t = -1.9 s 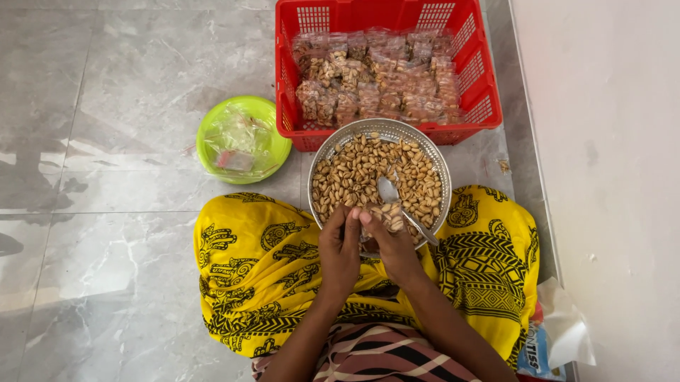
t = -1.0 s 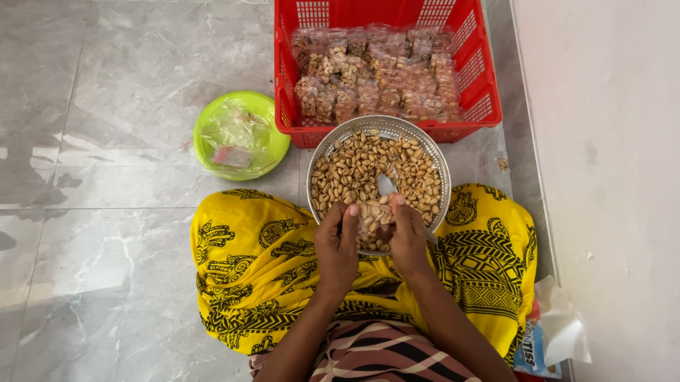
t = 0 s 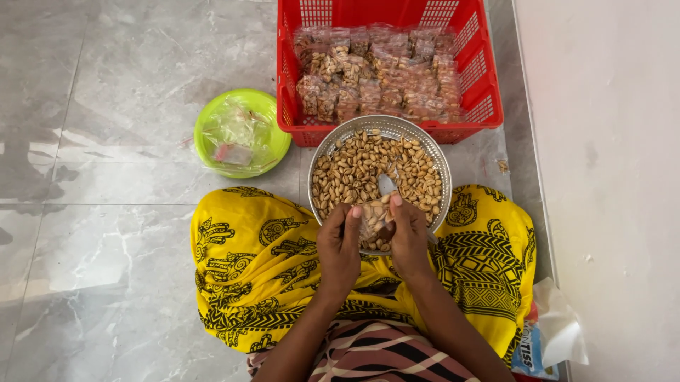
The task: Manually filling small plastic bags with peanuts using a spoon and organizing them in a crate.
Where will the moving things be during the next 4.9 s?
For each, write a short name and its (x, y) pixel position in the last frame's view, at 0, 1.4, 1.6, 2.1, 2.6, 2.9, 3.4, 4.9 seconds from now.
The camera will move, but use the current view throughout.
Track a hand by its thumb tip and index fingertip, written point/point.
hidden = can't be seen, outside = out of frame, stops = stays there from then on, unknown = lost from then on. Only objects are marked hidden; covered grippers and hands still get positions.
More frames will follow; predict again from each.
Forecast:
small clear plastic peanut bag: (375, 218) (379, 206) (380, 207) (383, 213) (384, 215) (385, 212) (395, 191) (353, 79)
left hand: (353, 207)/(361, 235) (361, 208)/(383, 207) (361, 209)/(382, 202) (362, 210)/(386, 215) (366, 219)/(382, 223) (366, 216)/(374, 231) (381, 192)/(392, 191) (342, 77)/(344, 73)
right hand: (395, 195)/(398, 229) (375, 202)/(382, 187) (371, 199)/(370, 187) (396, 187)/(401, 226) (410, 201)/(399, 226) (411, 199)/(408, 223) (411, 175)/(424, 203) (481, 152)/(482, 156)

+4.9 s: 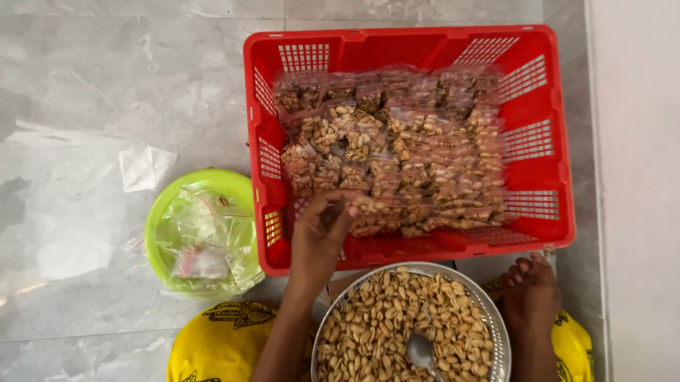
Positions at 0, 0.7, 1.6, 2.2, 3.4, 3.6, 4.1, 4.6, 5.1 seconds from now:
small clear plastic peanut bag: (371, 210) (395, 220) hidden hidden hidden hidden hidden hidden hidden
left hand: (355, 209)/(357, 196) (400, 230)/(395, 225) (254, 185)/(263, 178) (258, 275)/(242, 253) outside outside outside outside outside
right hand: (532, 256)/(534, 260) (530, 255)/(534, 262) (528, 257)/(526, 254) (518, 258)/(522, 256) outside/(587, 381) outside outside outside outside

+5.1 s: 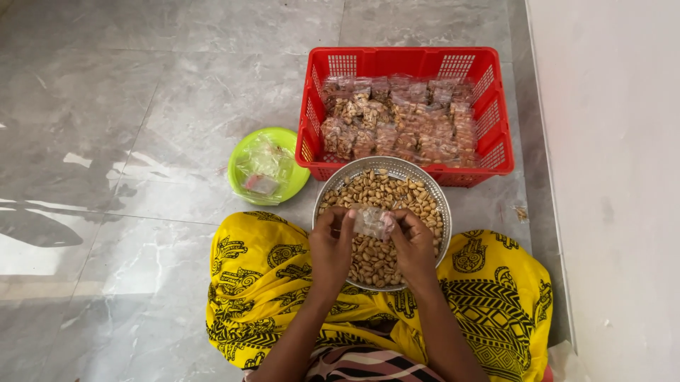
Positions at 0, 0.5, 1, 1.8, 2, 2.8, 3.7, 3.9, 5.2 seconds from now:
small clear plastic peanut bag: (370, 223) (364, 230) (342, 224) (353, 228) (348, 222) (366, 227) (364, 229) (363, 228) (350, 228)
metal spoon: (394, 229) (394, 229) (394, 229) (394, 229) (394, 229) (394, 229) (394, 229) (394, 229) (411, 229)
left hand: (351, 213)/(352, 217) (344, 214)/(350, 218) (316, 209)/(325, 213) (334, 215)/(342, 218) (319, 210)/(326, 207) (363, 231)/(365, 220) (367, 238)/(366, 219) (367, 235)/(367, 219) (361, 237)/(351, 214)
right hand: (389, 217)/(381, 224) (383, 223)/(375, 227) (374, 232)/(373, 231) (366, 231)/(364, 231) (368, 233)/(368, 233) (362, 231)/(358, 234) (360, 235)/(347, 241) (360, 233)/(346, 240) (432, 224)/(433, 227)

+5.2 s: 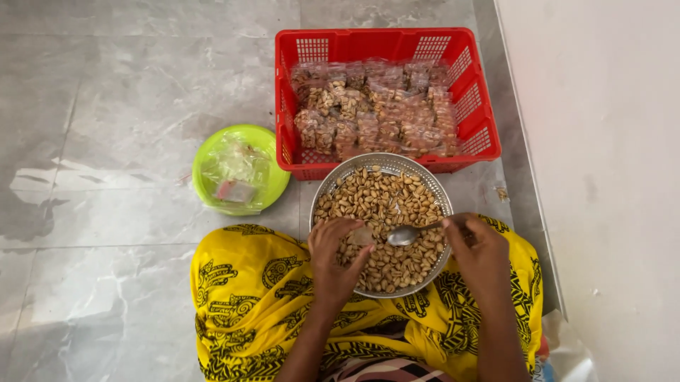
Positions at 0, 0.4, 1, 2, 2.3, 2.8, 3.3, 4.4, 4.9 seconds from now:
small clear plastic peanut bag: (360, 237) (360, 235) (370, 238) (368, 243) (368, 243) (357, 238) (361, 233) (367, 237) (386, 243)
metal spoon: (424, 229) (413, 192) (433, 217) (416, 232) (404, 238) (403, 235) (443, 222) (472, 209) (444, 234)
left hand: (372, 244)/(361, 222) (374, 242)/(364, 221) (381, 249)/(373, 225) (380, 248)/(374, 225) (379, 248)/(373, 222) (370, 237)/(363, 221) (370, 240)/(362, 213) (360, 223)/(378, 212) (383, 233)/(396, 220)
right hand: (445, 222)/(444, 224) (432, 201)/(425, 192) (458, 214)/(445, 214) (425, 228)/(419, 223) (418, 237)/(409, 233) (418, 227)/(409, 225) (476, 218)/(462, 218) (450, 225)/(456, 203) (419, 237)/(414, 232)

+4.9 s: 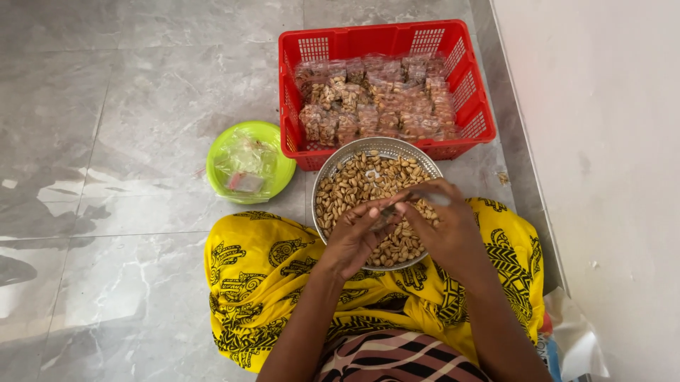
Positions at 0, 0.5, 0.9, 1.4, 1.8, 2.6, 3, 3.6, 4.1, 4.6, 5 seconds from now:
small clear plastic peanut bag: (380, 220) (379, 224) (380, 229) (373, 224) (341, 220) (360, 227) (355, 225) (333, 221) (332, 222) (351, 224) (342, 223)
metal spoon: (425, 198) (426, 188) (417, 195) (429, 189) (406, 205) (401, 206) (410, 207) (396, 221) (390, 222) (387, 203) (400, 196)
left hand: (376, 209)/(390, 199) (376, 208)/(393, 201) (374, 207)/(393, 204) (359, 203)/(387, 203) (328, 205)/(349, 192) (349, 213)/(362, 195) (340, 208)/(363, 202) (314, 204)/(337, 196) (315, 206)/(335, 193) (338, 210)/(356, 199) (326, 208)/(347, 202)
right hand: (405, 205)/(400, 201) (421, 186)/(411, 197) (406, 198)/(399, 210) (438, 186)/(420, 188) (413, 214)/(409, 208) (416, 219)/(402, 204) (422, 221)/(410, 206) (404, 229)/(398, 219) (402, 230)/(394, 221) (404, 217)/(391, 201) (410, 209)/(402, 200)

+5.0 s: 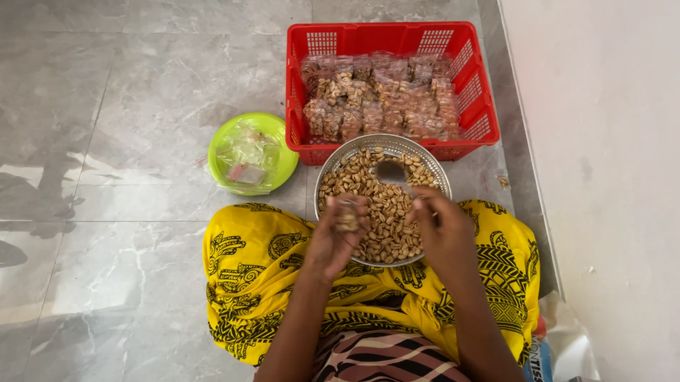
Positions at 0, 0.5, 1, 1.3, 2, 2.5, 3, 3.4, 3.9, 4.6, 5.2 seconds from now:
small clear plastic peanut bag: (346, 215) (332, 216) (346, 219) (354, 220) (363, 222) (376, 232) (376, 228) (377, 218) stops
metal spoon: (408, 190) (387, 212) (408, 207) (407, 201) (420, 205) (413, 215) (437, 207) (418, 202) (410, 209) stops
left hand: (331, 199)/(352, 195) (317, 202)/(334, 193) (334, 205)/(350, 194) (346, 206)/(361, 195) (348, 205)/(374, 205) (370, 218)/(385, 216) (359, 207)/(388, 208) (382, 221)/(382, 200) (396, 227)/(387, 207) (366, 210)/(379, 214) (368, 207)/(380, 216)
right hand: (417, 203)/(408, 194) (393, 218)/(388, 212) (417, 216)/(410, 208) (421, 217)/(406, 200) (443, 202)/(435, 194) (413, 217)/(415, 208) (428, 207)/(434, 203) (425, 208)/(418, 200) (395, 207)/(392, 212) (392, 204)/(383, 213) (393, 203)/(380, 212)

